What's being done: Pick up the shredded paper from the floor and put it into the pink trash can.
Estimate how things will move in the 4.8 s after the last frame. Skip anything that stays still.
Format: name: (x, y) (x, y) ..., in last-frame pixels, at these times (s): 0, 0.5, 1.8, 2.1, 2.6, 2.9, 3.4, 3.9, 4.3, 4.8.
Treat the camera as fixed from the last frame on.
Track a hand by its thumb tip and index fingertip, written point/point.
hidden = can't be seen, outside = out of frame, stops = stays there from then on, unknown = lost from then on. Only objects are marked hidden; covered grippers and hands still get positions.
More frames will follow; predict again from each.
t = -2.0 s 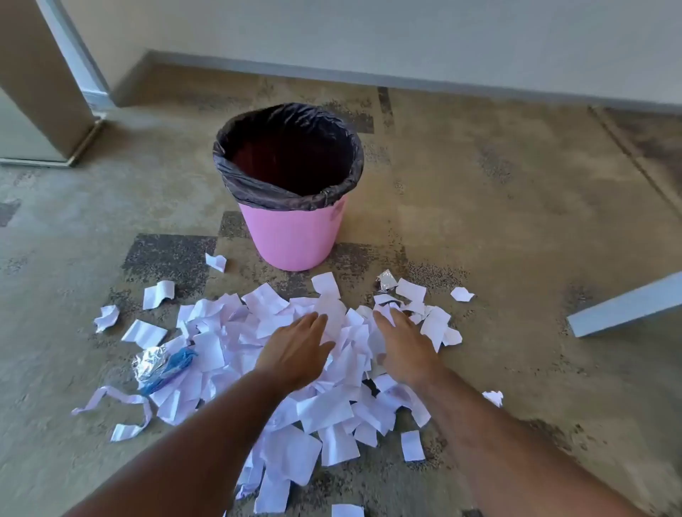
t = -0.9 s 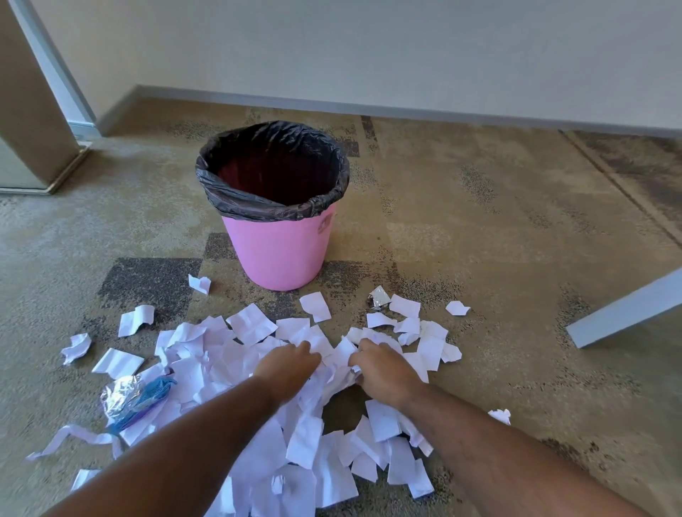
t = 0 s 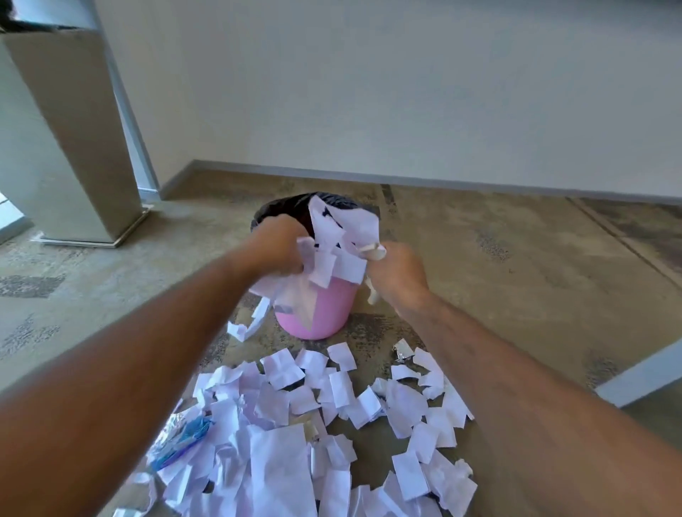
large bunch of white paper scraps: (330, 250) (320, 190) hidden hidden hidden hidden hidden hidden hidden hidden
handful of white paper scraps: (325, 392) (325, 392) (325, 392) (325, 392) (289, 402) (290, 402) (307, 363) (332, 251) (328, 206) (329, 244)
left hand: (296, 261)/(297, 259) (300, 181)/(302, 177) (304, 394)/(287, 354) (272, 437)/(261, 356) (277, 439)/(285, 384) (274, 417)/(283, 397) (282, 359)/(295, 354) (288, 262)/(307, 254) (319, 193)/(325, 184) (332, 236)/(328, 194)
right hand: (371, 255)/(366, 271) (345, 203)/(345, 212) (337, 429)/(346, 373) (327, 463)/(329, 379) (311, 437)/(304, 383) (309, 417)/(301, 406) (337, 375)/(326, 362) (359, 260)/(363, 243) (348, 229)/(341, 226) (348, 249)/(346, 232)

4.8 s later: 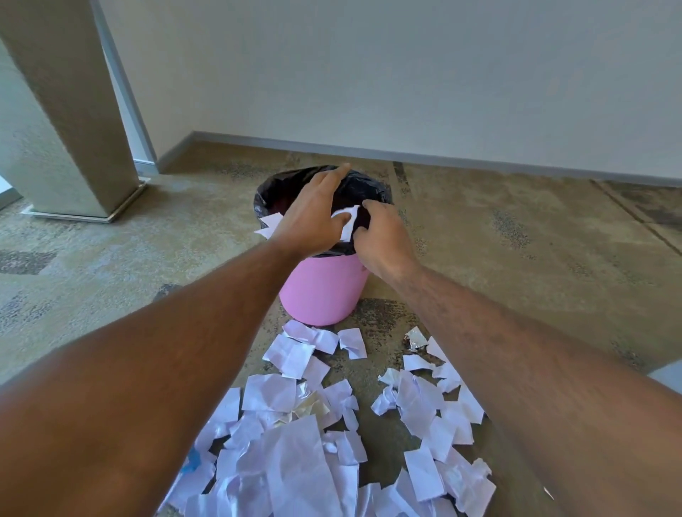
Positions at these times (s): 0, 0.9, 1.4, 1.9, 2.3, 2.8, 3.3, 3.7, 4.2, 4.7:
handful of torn white paper pieces: (421, 400) (440, 404) (441, 401) (430, 405) (418, 377) (389, 234) (326, 203) hidden hidden hidden
left hand: (346, 213)/(343, 164) (405, 409)/(406, 361) (417, 433)/(422, 371) (399, 411)/(417, 386) (376, 371)/(401, 362) (347, 242)/(355, 218) (337, 210)/(306, 155) (348, 216)/(343, 183) (406, 320)/(415, 304) (440, 374)/(451, 344)
right hand: (364, 229)/(361, 209) (465, 436)/(470, 372) (438, 446)/(442, 364) (437, 419)/(429, 406) (429, 388)/(430, 385) (396, 243)/(401, 225) (349, 210)/(348, 175) (423, 256)/(404, 237) (477, 368)/(470, 353) (490, 381)/(492, 357)

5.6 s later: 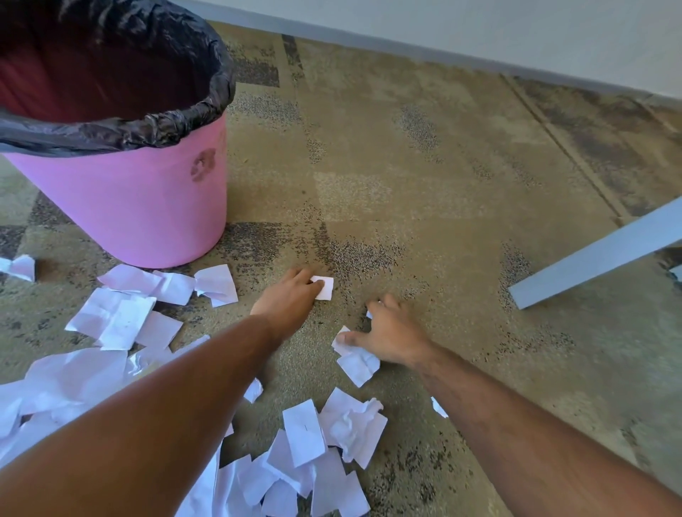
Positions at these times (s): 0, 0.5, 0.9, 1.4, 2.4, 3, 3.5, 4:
white paper slip with foil scrap: (322, 287) (306, 313) (268, 243) outside hidden hidden hidden hidden
few small white paper scraps: (356, 357) (331, 372) (292, 307) (84, 23) hidden hidden hidden hidden
small bunch of white paper squares: (139, 304) (139, 304) (139, 304) (139, 304) (139, 304) (150, 298) (161, 310) (172, 343)
left hand: (301, 294)/(320, 278) (279, 317)/(295, 313) (224, 273)/(251, 256) (17, 12)/outside (134, 324)/(122, 288) (176, 343)/(134, 267) (182, 335)/(158, 290) (144, 348)/(160, 334)
right hand: (337, 337)/(366, 317) (355, 375)/(337, 362) (328, 292)/(306, 295) (183, 34)/(151, 13) (197, 322)/(207, 282) (184, 311)/(168, 267) (183, 327)/(177, 307) (201, 342)/(194, 343)

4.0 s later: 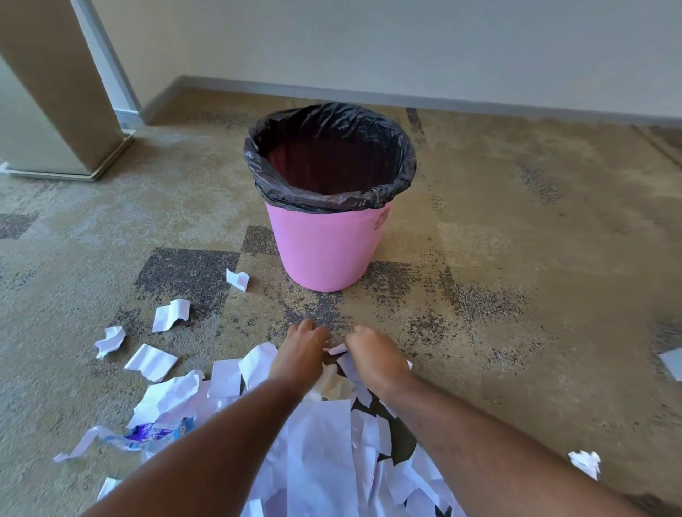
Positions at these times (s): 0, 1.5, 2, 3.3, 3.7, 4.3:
small bunch of white paper squares: (337, 350) (341, 121) hidden hidden hidden hidden
crumpled cream paper: (334, 384) (334, 384) (334, 384) hidden (343, 413) (403, 300)
left hand: (315, 350)/(326, 342) (317, 94)/(320, 85) (341, 157)/(337, 137) (326, 378)/(345, 373) (334, 391)/(358, 387) (382, 271)/(407, 249)
right hand: (358, 353)/(352, 353) (376, 110)/(360, 93) (368, 175)/(358, 146) (353, 236)/(353, 227) (365, 283)/(358, 267) (449, 242)/(451, 236)

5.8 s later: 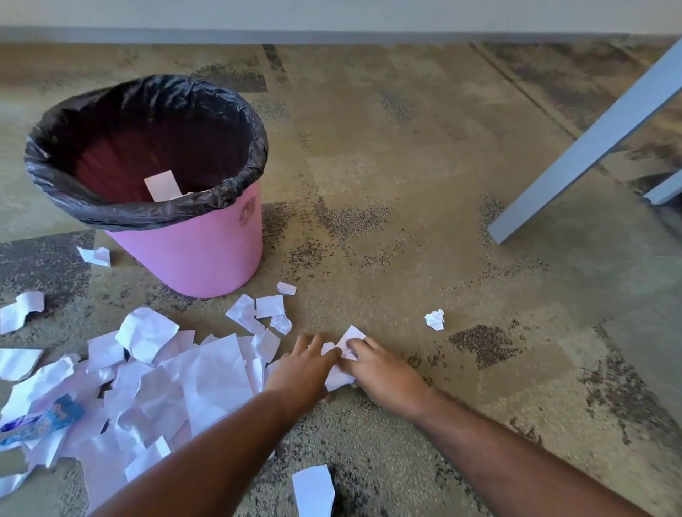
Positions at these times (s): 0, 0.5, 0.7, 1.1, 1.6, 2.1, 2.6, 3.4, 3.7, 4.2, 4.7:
bundle of white paper pieces: (343, 357) (341, 362) (342, 321) (290, 161) (174, 146) hidden hidden hidden hidden hidden hidden
cluster of small white paper bits: (264, 311) (264, 311) (264, 311) (264, 311) (264, 311) (264, 311) (271, 306) (282, 299) (289, 300) (307, 283) (238, 110)
small crumpled white paper ball: (435, 319) (435, 319) (435, 319) (435, 319) (435, 319) (435, 319) (423, 319) (404, 319) (361, 318) (347, 305) (274, 142)
left hand: (325, 392)/(338, 348) (318, 360)/(340, 355) (312, 322)/(339, 319) (242, 154)/(282, 152) (140, 163)/(142, 103) (195, 123)/(221, 66) (307, 320)/(319, 275) (287, 324)/(292, 293) (275, 316)/(291, 306) (285, 293)/(301, 284) (223, 133)/(234, 120)
right hand: (353, 373)/(334, 353) (344, 371)/(328, 356) (362, 334)/(335, 315) (317, 168)/(286, 146) (190, 139)/(176, 132) (245, 165)/(256, 132) (422, 327)/(409, 306) (411, 340)/(393, 321) (367, 338)/(351, 327) (351, 322)/(335, 306) (284, 184)/(257, 151)

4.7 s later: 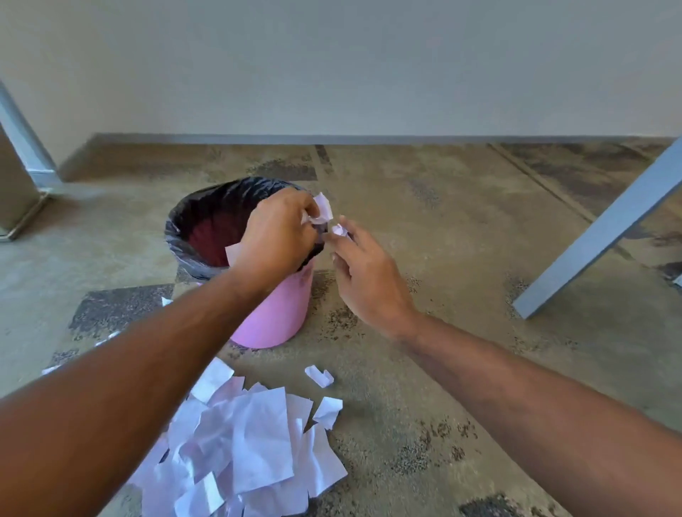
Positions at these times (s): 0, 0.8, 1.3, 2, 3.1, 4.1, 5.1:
stack of large white paper pieces: (261, 438) (261, 438) (261, 438) (272, 436) (256, 268) (251, 255) (251, 255)
small folded white paper scrap: (319, 376) (319, 376) (319, 376) (319, 376) (319, 376) (319, 376) (312, 389)
creased white paper scraps: hidden hidden hidden hidden (223, 424) (223, 424) (273, 414)
left hand: (306, 222)/(314, 214) (252, 258)/(252, 226) (270, 441)/(262, 384) (267, 490)/(269, 420) (227, 290)/(236, 268) (232, 295)/(232, 270) (267, 425)/(281, 410)
right hand: (342, 258)/(326, 234) (294, 312)/(288, 290) (298, 419)/(284, 387) (309, 464)/(282, 420) (278, 284)/(275, 271) (310, 293)/(296, 272) (325, 411)/(310, 401)

